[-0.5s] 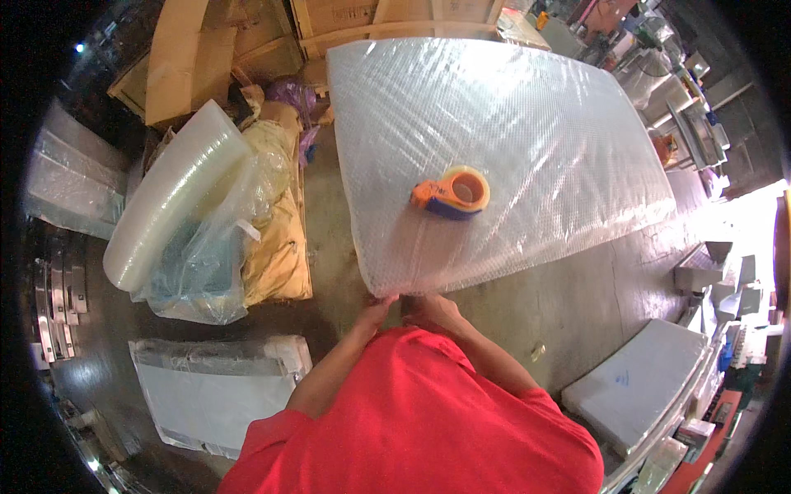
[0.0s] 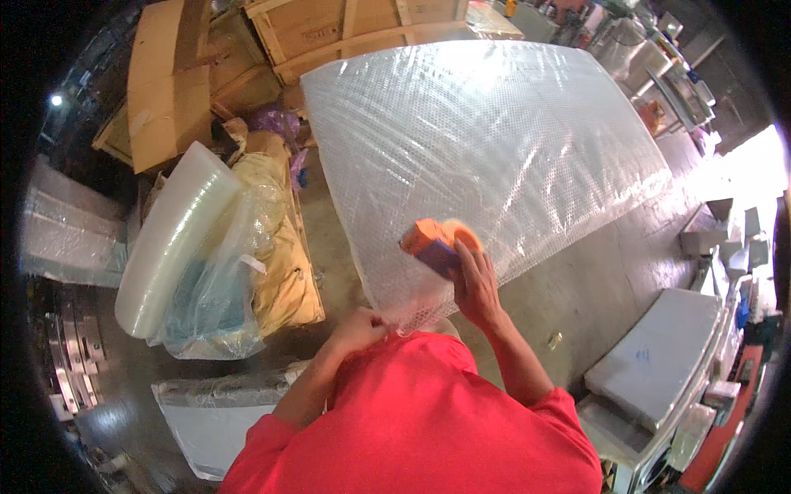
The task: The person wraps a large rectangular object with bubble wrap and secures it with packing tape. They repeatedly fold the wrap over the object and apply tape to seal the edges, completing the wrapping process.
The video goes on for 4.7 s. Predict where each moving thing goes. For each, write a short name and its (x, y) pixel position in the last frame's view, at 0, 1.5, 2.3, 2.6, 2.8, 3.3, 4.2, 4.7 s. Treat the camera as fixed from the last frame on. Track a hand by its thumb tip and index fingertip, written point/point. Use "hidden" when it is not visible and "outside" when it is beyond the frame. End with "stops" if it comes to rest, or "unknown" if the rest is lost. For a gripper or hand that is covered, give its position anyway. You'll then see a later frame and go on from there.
orange and blue tape dispenser: (440, 246) (421, 358) (413, 333) (408, 336) (408, 337) (394, 324) (447, 353) (505, 379)
left hand: (397, 326)/(389, 324) (391, 311)/(407, 304) (394, 308)/(397, 306) (390, 302)/(393, 304) (391, 302)/(393, 302) (371, 319)/(377, 320) (394, 291)/(388, 272) (390, 296)/(378, 293)
right hand: (458, 270)/(460, 241) (416, 384)/(425, 356) (407, 358)/(416, 332) (405, 363)/(413, 338) (405, 364)/(412, 339) (389, 341)/(398, 314) (437, 375)/(464, 356) (503, 388)/(521, 387)

